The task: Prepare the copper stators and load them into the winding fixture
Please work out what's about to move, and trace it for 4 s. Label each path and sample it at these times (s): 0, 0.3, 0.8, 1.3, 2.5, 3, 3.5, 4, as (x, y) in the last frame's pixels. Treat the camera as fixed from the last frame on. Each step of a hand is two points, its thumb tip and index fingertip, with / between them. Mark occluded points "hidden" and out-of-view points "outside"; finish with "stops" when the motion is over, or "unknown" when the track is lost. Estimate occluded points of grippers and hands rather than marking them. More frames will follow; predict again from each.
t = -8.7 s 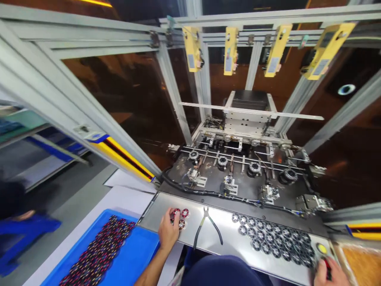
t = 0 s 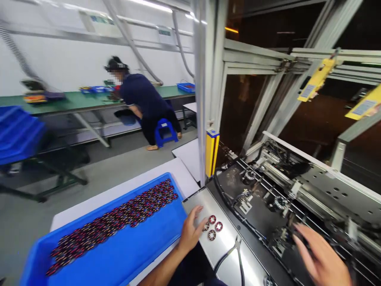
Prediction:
left hand: (206, 218)/(203, 207) (207, 213)/(205, 203) (222, 192)/(222, 187) (248, 189)/(254, 178) (266, 205)/(269, 195) (276, 219)/(283, 208) (271, 219)/(283, 208) (290, 223)/(291, 216)
right hand: (287, 228)/(282, 219) (253, 189)/(253, 185) (251, 181)/(252, 180) (254, 173)/(256, 174) (279, 211)/(280, 209) (283, 199)/(285, 201) (289, 202)/(290, 204) (337, 265)/(337, 260)

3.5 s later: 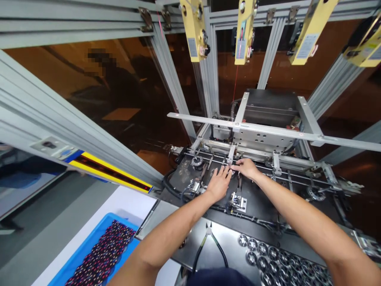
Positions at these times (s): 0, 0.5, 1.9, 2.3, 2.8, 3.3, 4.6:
left hand: (227, 187)/(232, 171) (236, 184)/(237, 176) (269, 202)/(273, 184) (290, 196)/(286, 186) (304, 212)/(319, 199) (300, 210)/(318, 198) (298, 210)/(319, 198)
right hand: (233, 164)/(235, 164) (276, 189)/(276, 185) (267, 174)/(268, 175) (316, 201)/(324, 205) (316, 194)/(319, 194) (319, 183)/(321, 184) (319, 187)/(319, 188)

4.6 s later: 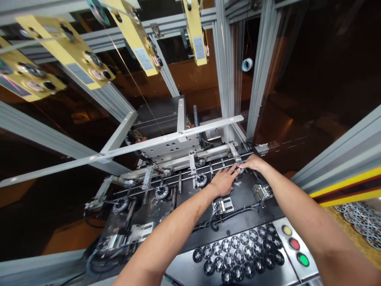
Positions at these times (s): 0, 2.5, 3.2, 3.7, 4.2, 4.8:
left hand: (231, 190)/(241, 170) outside outside unknown

